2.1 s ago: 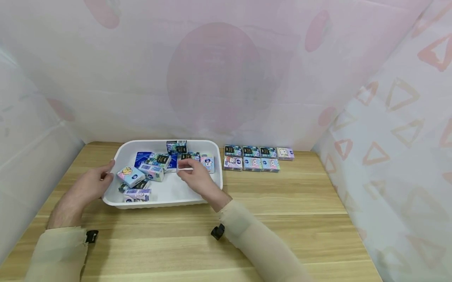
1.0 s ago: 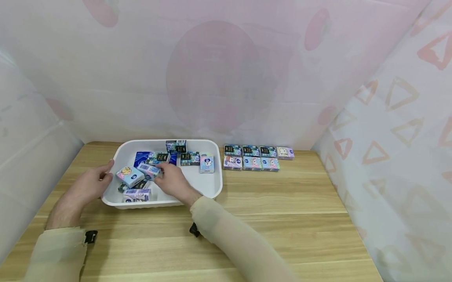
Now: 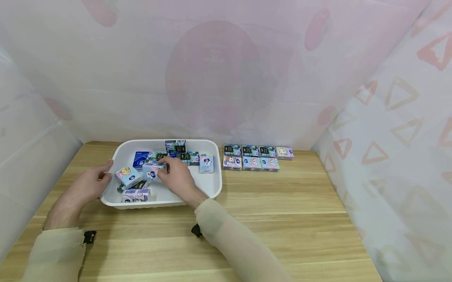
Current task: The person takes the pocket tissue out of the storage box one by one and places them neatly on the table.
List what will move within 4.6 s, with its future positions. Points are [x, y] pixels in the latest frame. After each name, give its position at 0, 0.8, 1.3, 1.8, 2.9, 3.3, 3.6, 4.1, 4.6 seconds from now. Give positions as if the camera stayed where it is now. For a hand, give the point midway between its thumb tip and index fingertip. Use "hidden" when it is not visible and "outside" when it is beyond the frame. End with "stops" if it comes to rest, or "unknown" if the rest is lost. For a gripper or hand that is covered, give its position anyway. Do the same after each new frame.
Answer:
light blue and pink tissue pack: [153, 172] [180, 163] [202, 157] [224, 154] [257, 154] [267, 152] [278, 153] [289, 159] [288, 163]
right hand: [153, 168] [181, 157] [205, 149] [226, 146] [259, 146] [269, 147] [280, 148] [292, 153] [291, 157]

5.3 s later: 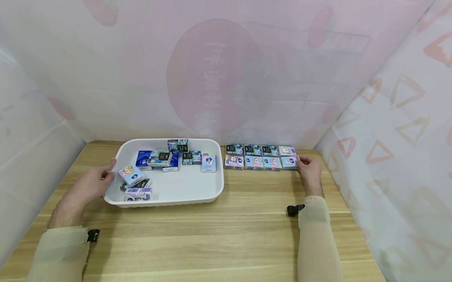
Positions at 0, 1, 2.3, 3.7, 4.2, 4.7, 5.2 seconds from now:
right hand: [290, 159] [291, 154] [231, 154] [165, 160] [156, 159] [157, 164] [158, 164]

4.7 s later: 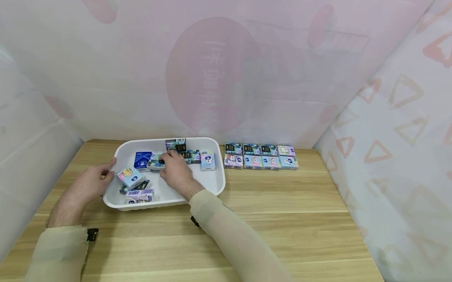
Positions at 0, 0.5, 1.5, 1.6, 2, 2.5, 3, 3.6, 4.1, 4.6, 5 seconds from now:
dark green floral tissue pack: [157, 161] [158, 162] [181, 158] [186, 158] [199, 157] [218, 158] [232, 159] [239, 169] [235, 176] stops
right hand: [156, 164] [157, 165] [181, 160] [184, 160] [197, 160] [215, 161] [229, 161] [236, 169] [232, 175] stops

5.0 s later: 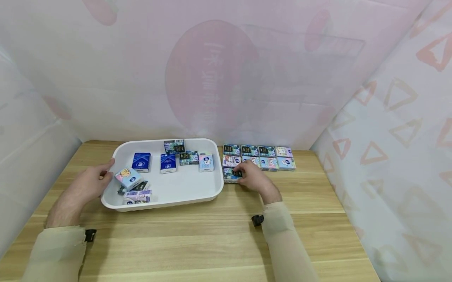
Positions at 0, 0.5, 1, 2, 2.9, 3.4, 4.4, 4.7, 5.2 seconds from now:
lilac cartoon tissue pack: [137, 197] [137, 197] [137, 197] [137, 197] [137, 197] [137, 197] [150, 191] [162, 187] [182, 180]
right hand: [230, 177] [230, 174] [224, 166] [187, 173] [145, 191] [136, 196] [148, 186] [160, 181] [180, 175]

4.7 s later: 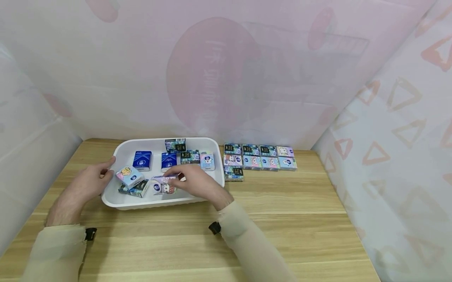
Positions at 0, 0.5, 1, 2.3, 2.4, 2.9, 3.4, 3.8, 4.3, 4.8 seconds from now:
lilac cartoon tissue pack: [163, 186] [183, 179] [202, 175] [249, 169] [252, 170] [256, 175] [253, 175] stops
right hand: [161, 180] [181, 174] [200, 169] [247, 163] [250, 164] [253, 169] [250, 170] [250, 169] [251, 163] [230, 157]

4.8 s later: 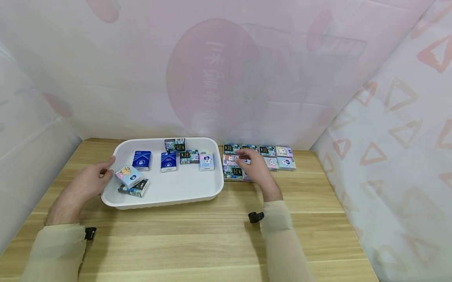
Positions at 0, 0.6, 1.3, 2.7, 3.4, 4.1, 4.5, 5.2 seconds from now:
dark blue tissue pack: [169, 161] [169, 161] [169, 161] [170, 174] [175, 175] [188, 173] [199, 169] [222, 164]
right hand: [230, 157] [201, 157] [169, 162] [164, 180] [170, 177] [183, 174] [194, 171] [217, 164]

